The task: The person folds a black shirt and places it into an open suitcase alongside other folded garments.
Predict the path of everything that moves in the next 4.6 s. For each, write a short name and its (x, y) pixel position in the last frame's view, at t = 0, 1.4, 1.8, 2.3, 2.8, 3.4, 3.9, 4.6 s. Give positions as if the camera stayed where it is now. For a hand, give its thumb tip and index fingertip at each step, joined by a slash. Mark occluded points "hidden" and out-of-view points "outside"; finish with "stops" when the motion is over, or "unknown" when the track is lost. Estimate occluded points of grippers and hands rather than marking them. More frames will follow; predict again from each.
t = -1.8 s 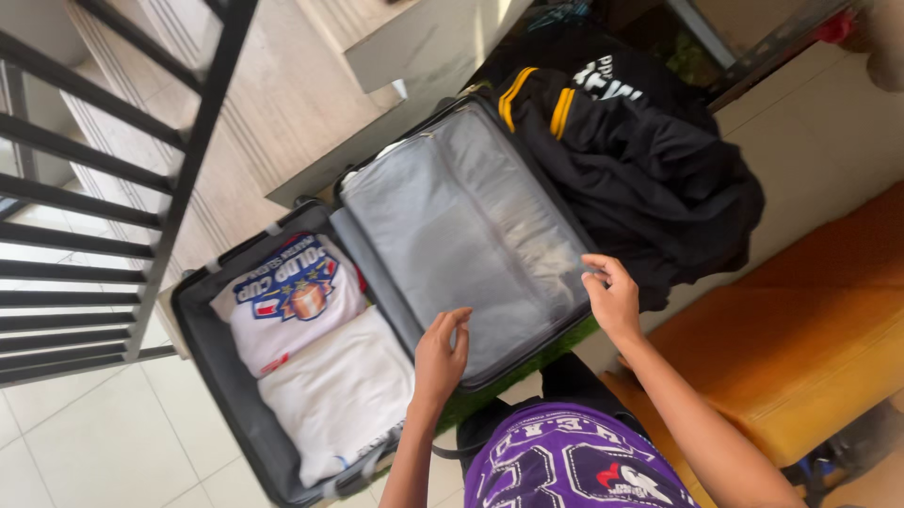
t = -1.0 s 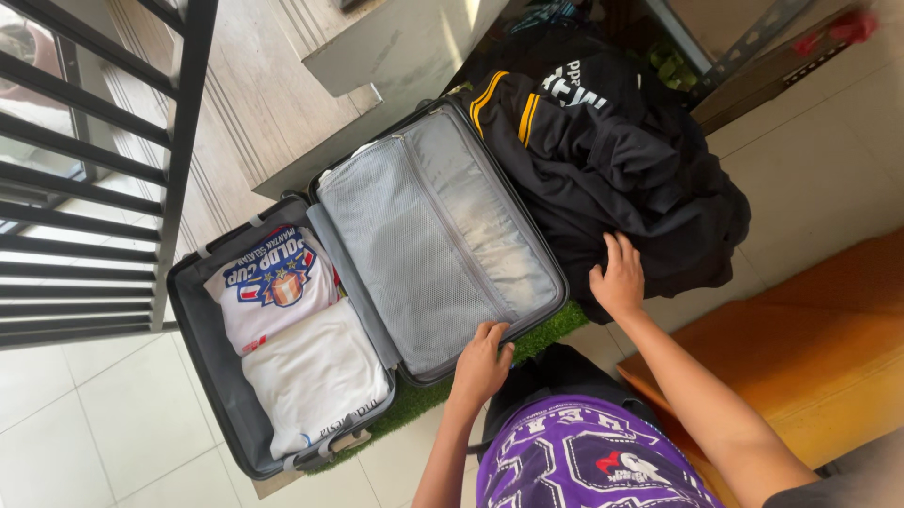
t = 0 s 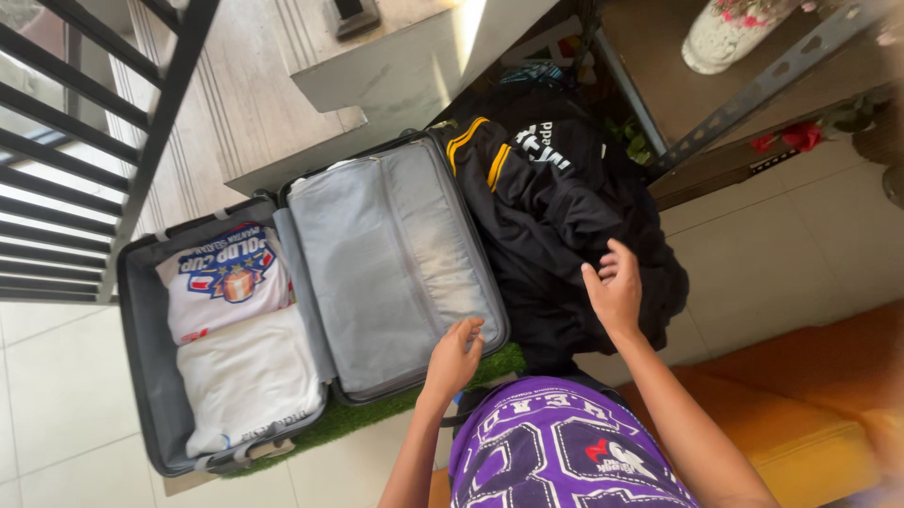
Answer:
black polo shirt with yellow trim: (523, 219) (548, 212) (543, 219) (526, 230) (522, 294) (528, 317) (450, 272) (426, 210)
left hand: (480, 337)/(480, 321) (530, 235)/(507, 235) (472, 258)/(474, 245) (456, 285)/(464, 259) (497, 388)/(480, 375) (490, 317)/(492, 337) (371, 276)/(381, 268) (346, 215)/(346, 209)
right hand: (584, 268)/(610, 243) (669, 200)/(664, 193) (661, 202)/(663, 201) (656, 211)/(667, 194) (566, 240)/(551, 243) (536, 275)/(521, 263) (489, 252)/(487, 247) (466, 217)/(462, 206)

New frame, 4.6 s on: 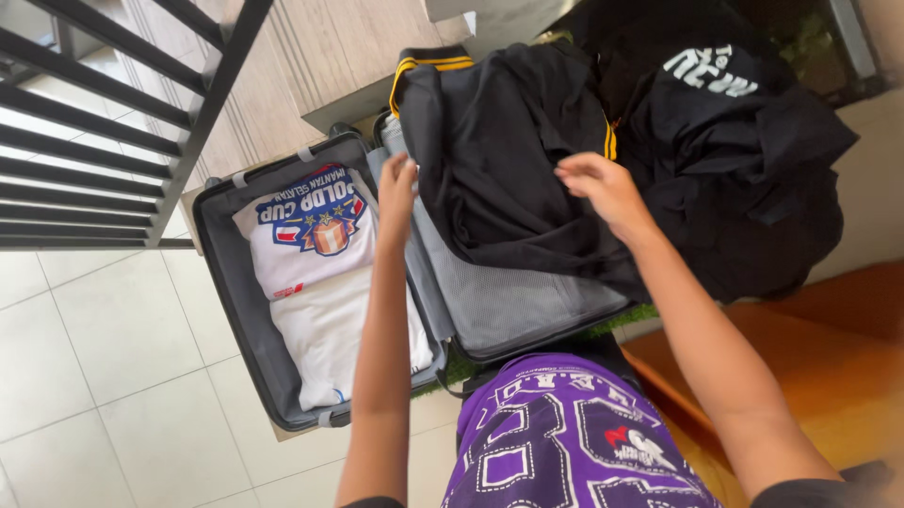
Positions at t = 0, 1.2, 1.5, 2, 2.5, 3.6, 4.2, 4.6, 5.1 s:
black polo shirt with yellow trim: (508, 162) (516, 191) (514, 212) (500, 265) (499, 254) (499, 220) (497, 217) (495, 217) (498, 201)
left hand: (410, 163)/(405, 155) (522, 295)/(520, 281) (456, 327)/(442, 312) (404, 396)/(409, 383) (417, 413)/(395, 401) (377, 212)/(370, 211) (413, 209)/(407, 199) (589, 143)/(564, 126) (597, 152)/(587, 124)
right hand: (573, 177)/(565, 163) (584, 333)/(583, 290) (595, 329)/(588, 312) (575, 388)/(567, 380) (566, 417)/(561, 397) (585, 275)/(580, 269) (633, 152)/(624, 148) (627, 105)/(628, 107) (599, 88)/(602, 74)

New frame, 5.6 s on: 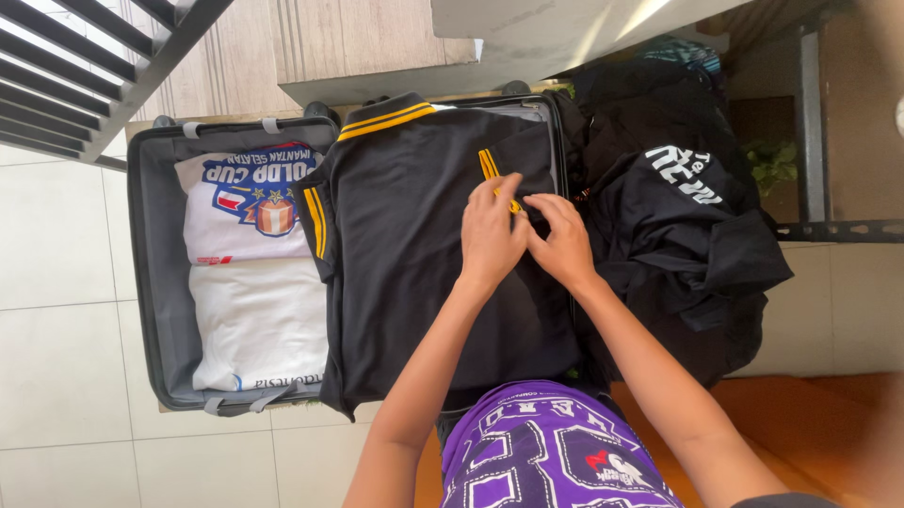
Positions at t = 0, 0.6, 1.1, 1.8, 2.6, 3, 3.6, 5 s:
black polo shirt with yellow trim: (445, 251) (441, 250) (440, 258) (457, 254) (413, 263) (413, 263) (458, 263) (500, 279)
left hand: (515, 212)/(504, 172) (454, 248)/(450, 223) (339, 245)/(303, 238) (303, 258)/(296, 256) (302, 271)/(291, 266) (335, 262)/(326, 243) (357, 287)/(339, 265) (474, 334)/(451, 304)
right hand: (524, 222)/(529, 199) (545, 246)/(549, 214) (537, 251)/(547, 224) (386, 243)/(386, 223) (288, 243)/(282, 217) (341, 208)/(344, 184) (411, 241)/(423, 206) (551, 317)/(575, 284)

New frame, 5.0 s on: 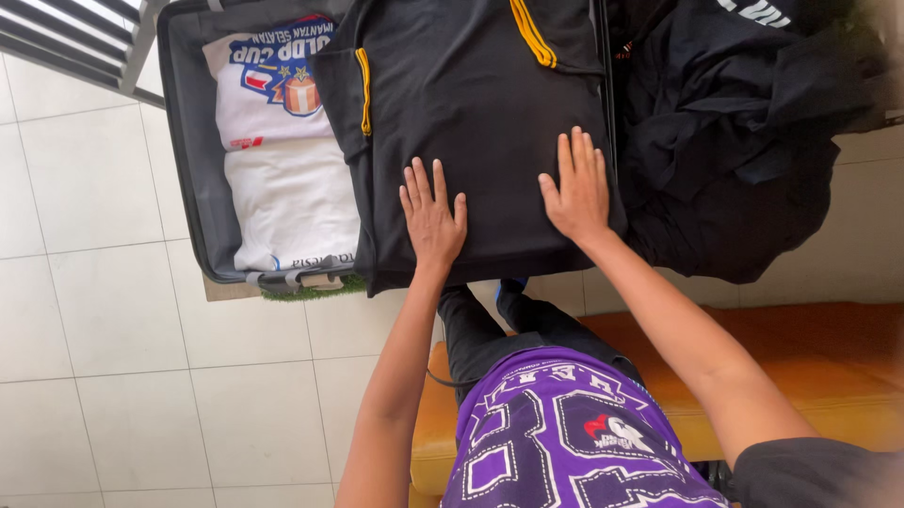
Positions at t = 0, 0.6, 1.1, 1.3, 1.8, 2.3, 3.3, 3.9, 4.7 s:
black polo shirt with yellow trim: (483, 127) (484, 144) (476, 153) (473, 157) (464, 158) (470, 155) (456, 127) stops
left hand: (463, 197)/(437, 163) (449, 259)/(427, 227) (378, 291)/(347, 290) (363, 297)/(353, 298) (344, 302)/(351, 292) (336, 303)/(308, 302) (347, 267)/(312, 253) (459, 227)/(440, 193) (463, 79)/(467, 35)
right hand: (543, 176)/(565, 135) (585, 242)/(599, 209) (595, 266)/(597, 255) (595, 267)/(597, 264) (592, 272)/(591, 262) (617, 276)/(629, 253) (508, 247)/(515, 205) (486, 196)/(490, 157) (486, 165)/(500, 127)

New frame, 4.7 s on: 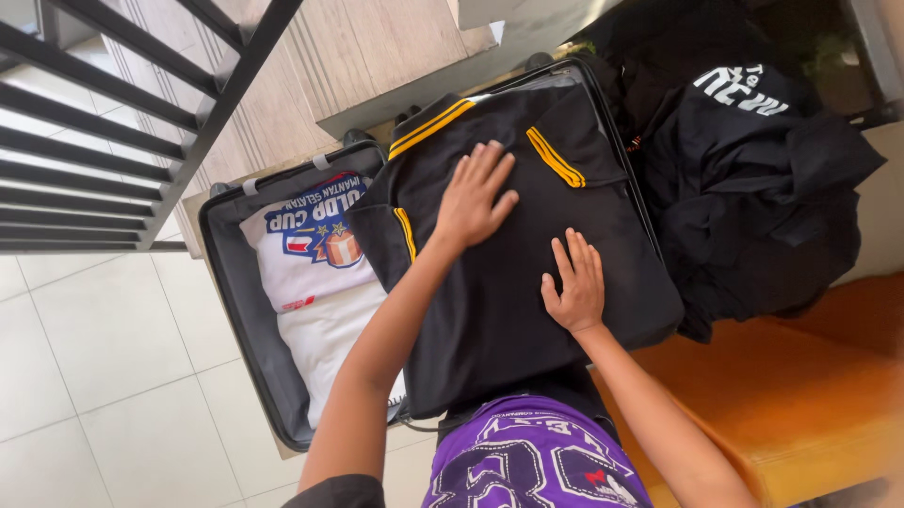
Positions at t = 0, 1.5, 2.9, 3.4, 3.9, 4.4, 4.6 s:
black polo shirt with yellow trim: (520, 247) (520, 247) (520, 247) (520, 247) (520, 247) (486, 252) (480, 250)
left hand: (514, 201)/(512, 161) (519, 224)/(520, 186) (511, 228)/(507, 193) (512, 250)/(489, 221) (591, 299)/(548, 282) (643, 291)/(617, 263) (633, 290)/(624, 289)
right hand: (546, 274)/(556, 239) (515, 254)/(522, 215) (590, 246)/(612, 215) (601, 286)/(605, 245) (611, 239)/(604, 233) (563, 126)/(571, 121) (561, 129)/(569, 125)

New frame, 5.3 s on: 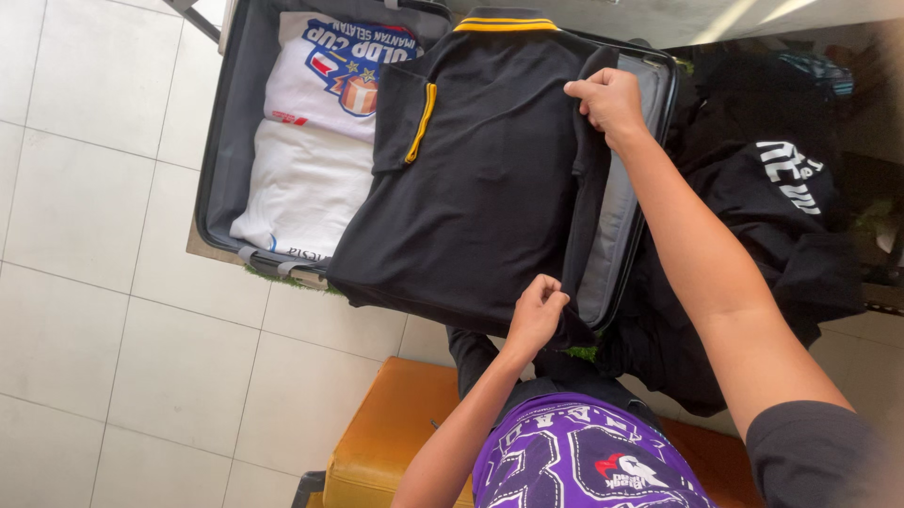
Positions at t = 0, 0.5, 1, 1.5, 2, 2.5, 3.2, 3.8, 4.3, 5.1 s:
black polo shirt with yellow trim: (480, 176) (475, 186) (514, 205) (518, 228) (524, 231) (524, 226) (534, 234) (556, 214) stops
left hand: (564, 295)/(560, 297) (551, 290)/(546, 290) (562, 299)/(559, 297) (586, 164)/(574, 173) (565, 157)/(558, 164) (561, 152)/(553, 159) (599, 252)/(619, 215) (616, 196)/(620, 155) (634, 123)/(636, 79) (641, 193)/(652, 162)
right hand: (570, 87)/(584, 93) (592, 137)/(587, 132) (586, 354)/(589, 331) (582, 350)/(590, 337) (563, 366)/(570, 364) (532, 371)/(536, 369) (555, 358)/(570, 347) (559, 311)/(588, 284) (579, 298)/(599, 271) (593, 330)/(626, 310)

